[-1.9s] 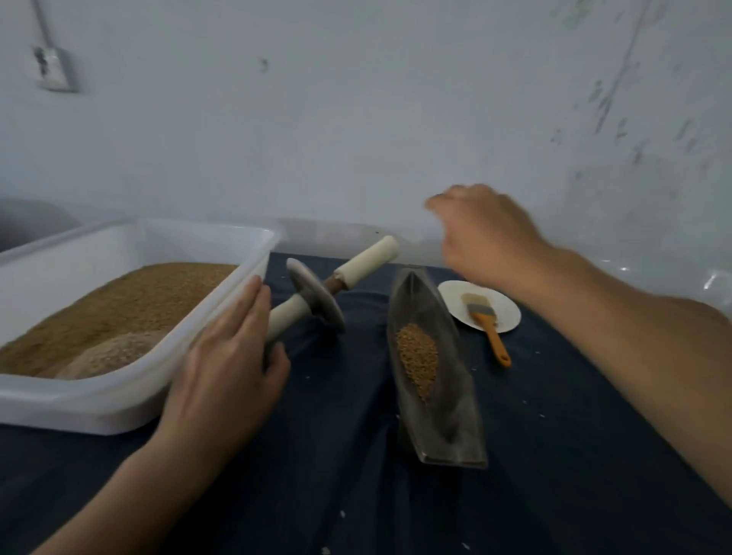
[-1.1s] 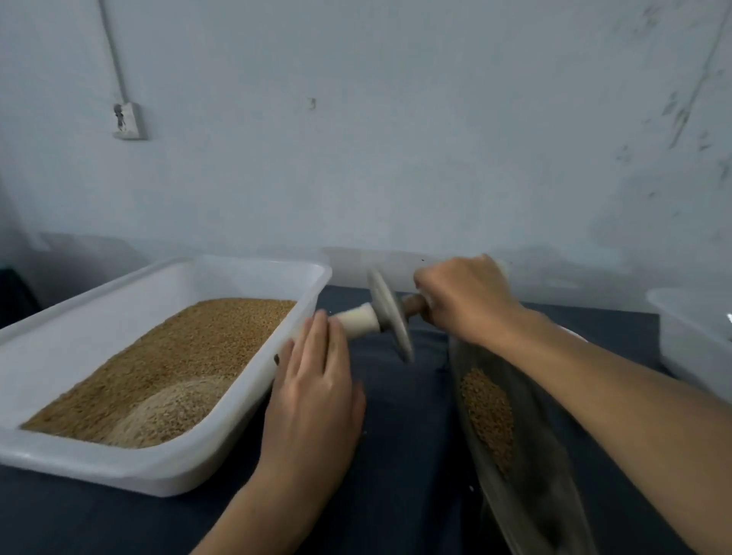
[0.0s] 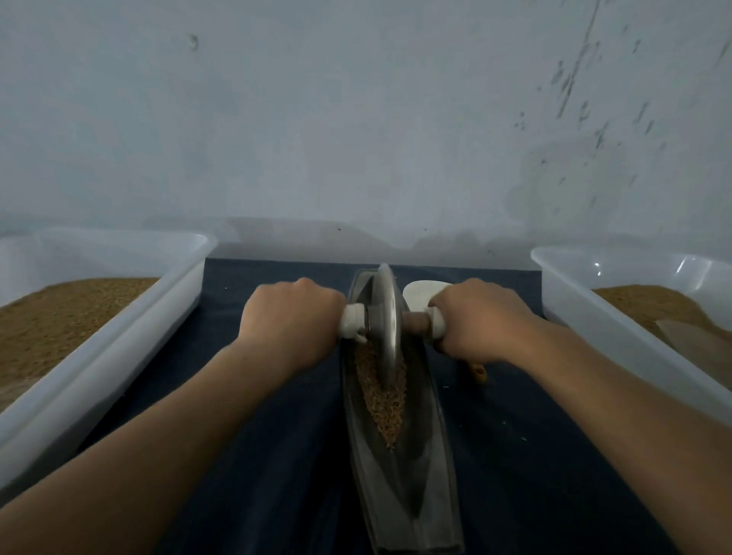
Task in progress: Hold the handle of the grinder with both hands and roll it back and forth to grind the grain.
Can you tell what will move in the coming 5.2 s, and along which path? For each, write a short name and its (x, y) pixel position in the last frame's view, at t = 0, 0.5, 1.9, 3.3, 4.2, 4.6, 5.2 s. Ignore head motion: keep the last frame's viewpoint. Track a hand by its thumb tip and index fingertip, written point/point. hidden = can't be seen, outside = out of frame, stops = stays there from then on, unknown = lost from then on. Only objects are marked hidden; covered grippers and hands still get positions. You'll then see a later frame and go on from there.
metal grinding wheel with white handles: (388, 323) (384, 320) (381, 307) (385, 318) (389, 337) (384, 302) (379, 299)
left hand: (325, 319)/(320, 321) (331, 330)/(325, 326) (324, 319)/(318, 313) (305, 338)/(303, 327) (325, 345)/(327, 320) (325, 306)/(322, 304) (323, 307)/(321, 305)
right hand: (443, 339)/(447, 331) (444, 338)/(449, 329) (432, 321)/(429, 316) (436, 332)/(446, 329) (451, 358)/(455, 347) (423, 318)/(436, 320) (419, 303)/(430, 305)

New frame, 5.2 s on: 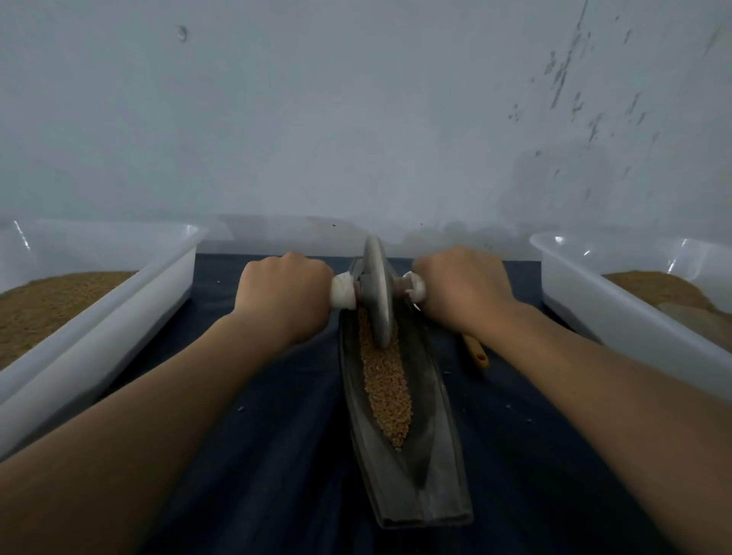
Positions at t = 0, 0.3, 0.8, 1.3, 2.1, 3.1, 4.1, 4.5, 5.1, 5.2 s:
metal grinding wheel with white handles: (376, 291) (390, 344) (381, 319) (389, 302) (397, 350) (374, 302) (379, 293) (397, 347) (397, 344) (381, 301)
left hand: (319, 295)/(318, 294) (309, 363)/(299, 347) (311, 331)/(306, 320) (324, 305)/(320, 300) (307, 358)/(308, 333) (319, 314)/(308, 311) (327, 294)/(318, 292) (318, 347)/(306, 332) (311, 346)/(309, 331) (322, 307)/(317, 305)
right hand: (418, 289)/(430, 290) (456, 350)/(466, 334) (439, 331)/(449, 316) (429, 322)/(448, 314) (461, 354)/(470, 340) (437, 310)/(446, 301) (425, 293)/(430, 290) (459, 354)/(471, 338) (453, 344)/(457, 335) (431, 308)/(443, 307)

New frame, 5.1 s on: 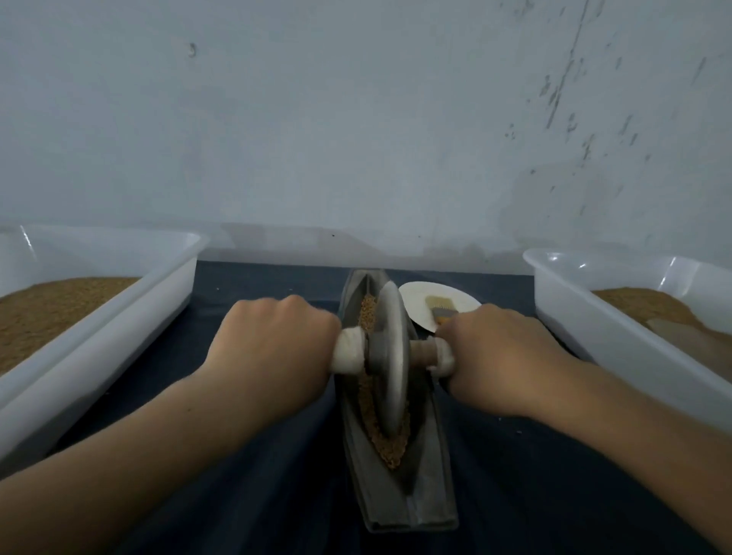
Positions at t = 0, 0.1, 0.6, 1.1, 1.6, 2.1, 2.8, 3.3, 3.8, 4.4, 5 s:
metal grinding wheel with white handles: (391, 355) (376, 312) (393, 359) (379, 360) (381, 343) (368, 321) (388, 350) (379, 312) (380, 323) (380, 326) (382, 320)
left hand: (307, 355)/(305, 340) (318, 316)/(313, 315) (315, 354)/(305, 336) (312, 380)/(310, 366) (298, 362)/(291, 348) (299, 338)/(292, 328) (290, 361)/(298, 337) (315, 321)/(310, 303) (308, 334)/(289, 317) (304, 330)/(289, 320) (325, 332)/(319, 305)
right hand: (446, 356)/(449, 347) (425, 320)/(436, 319) (448, 365)/(461, 347) (450, 374)/(459, 355) (450, 360)/(452, 341) (432, 325)/(434, 315) (452, 372)/(450, 348) (427, 325)/(422, 307) (450, 332)/(441, 306) (460, 344)/(451, 321) (432, 344)/(420, 317)

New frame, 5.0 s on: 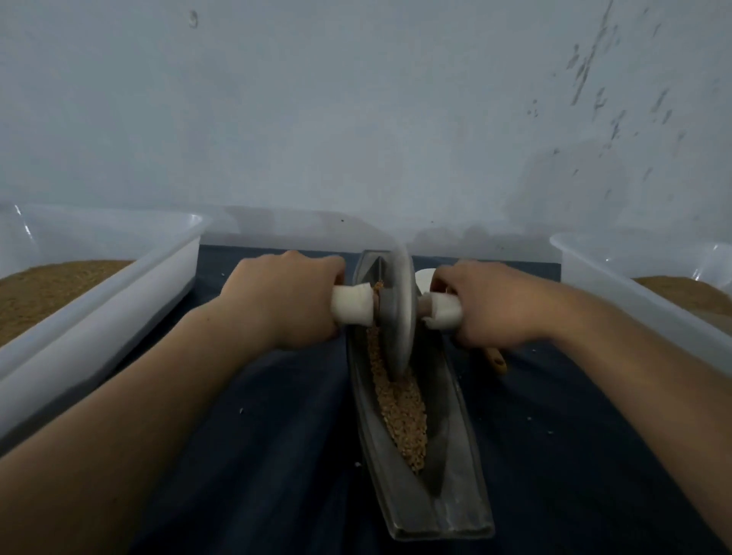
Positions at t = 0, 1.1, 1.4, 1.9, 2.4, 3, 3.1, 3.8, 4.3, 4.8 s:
metal grinding wheel with white handles: (398, 308) (393, 316) (404, 324) (398, 329) (393, 311) (402, 305) (394, 292) (386, 289) (406, 324) (408, 345)
left hand: (336, 321)/(329, 292) (333, 339)/(328, 320) (330, 327)/(324, 315) (320, 338)/(316, 332) (324, 319)/(324, 312) (336, 298)/(327, 294) (336, 290)/(329, 287) (332, 299)/(325, 297) (332, 313)/(324, 307) (316, 361)/(305, 344)
right hand: (452, 334)/(440, 306) (455, 332)/(461, 317) (458, 336)/(464, 322) (484, 352)/(484, 334) (457, 322)/(460, 314) (437, 322)/(453, 320) (427, 310)/(447, 311) (433, 296)/(444, 291) (461, 342)/(476, 336) (472, 365)/(482, 343)

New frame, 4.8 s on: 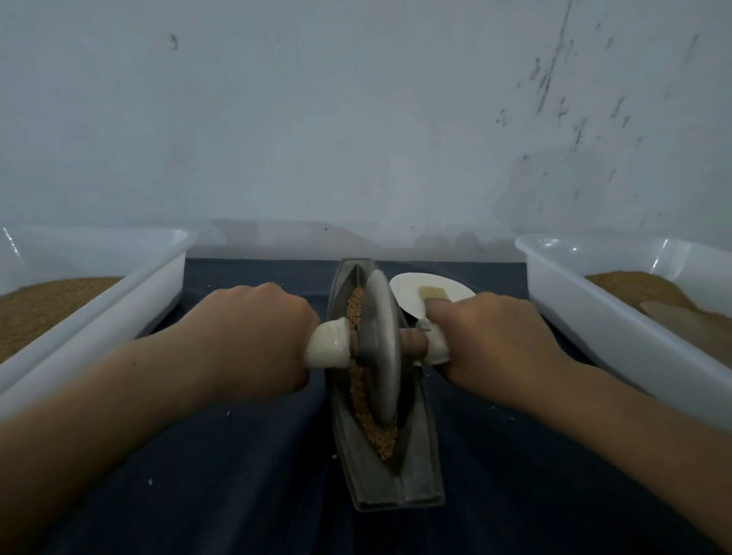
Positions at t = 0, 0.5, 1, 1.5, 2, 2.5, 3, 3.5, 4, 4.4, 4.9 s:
metal grinding wheel with white handles: (381, 344) (376, 312) (369, 295) (373, 324) (382, 343) (365, 308) (364, 286) (373, 321) (372, 331) (368, 291) (369, 311)
left hand: (296, 363)/(286, 348) (312, 314)/(307, 309) (314, 306)/(310, 298) (313, 335)/(305, 323) (302, 365)/(294, 346) (315, 328)/(312, 318) (314, 300)/(315, 291) (307, 335)/(305, 326) (305, 361)/(304, 344) (309, 299)/(308, 291) (316, 321)/(309, 312)
right hand: (441, 360)/(448, 339) (427, 322)/(433, 314) (405, 306)/(414, 301) (425, 335)/(436, 324) (436, 353)/(440, 337) (414, 315)/(417, 306) (406, 295)/(412, 294) (427, 341)/(431, 331) (441, 348)/(437, 333) (415, 293)/(419, 285) (418, 313)/(429, 305)

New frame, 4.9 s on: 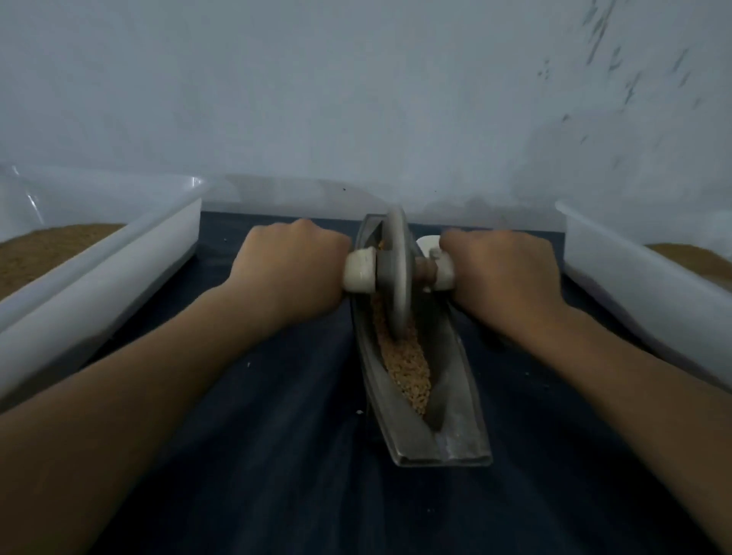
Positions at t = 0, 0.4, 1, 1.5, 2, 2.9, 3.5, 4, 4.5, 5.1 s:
metal grinding wheel with white handles: (397, 270) (400, 279) (395, 247) (415, 303) (401, 249) (397, 262) (394, 231) (402, 279) (407, 303) (380, 242)
left hand: (340, 277)/(332, 268) (335, 285)/(329, 272) (340, 248)/(342, 240) (322, 292)/(321, 284) (332, 240)/(336, 236) (329, 257)/(334, 253) (330, 237)/(333, 229) (332, 273)/(336, 264) (323, 298)/(328, 290) (336, 254)/(330, 250)
right hand: (449, 275)/(462, 266) (458, 291)/(469, 279) (444, 249)/(456, 247) (486, 314)/(494, 302) (445, 256)/(460, 253) (448, 267)/(460, 257) (451, 237)/(455, 237) (468, 297)/(474, 282) (494, 320)/(490, 298) (450, 253)/(451, 238)

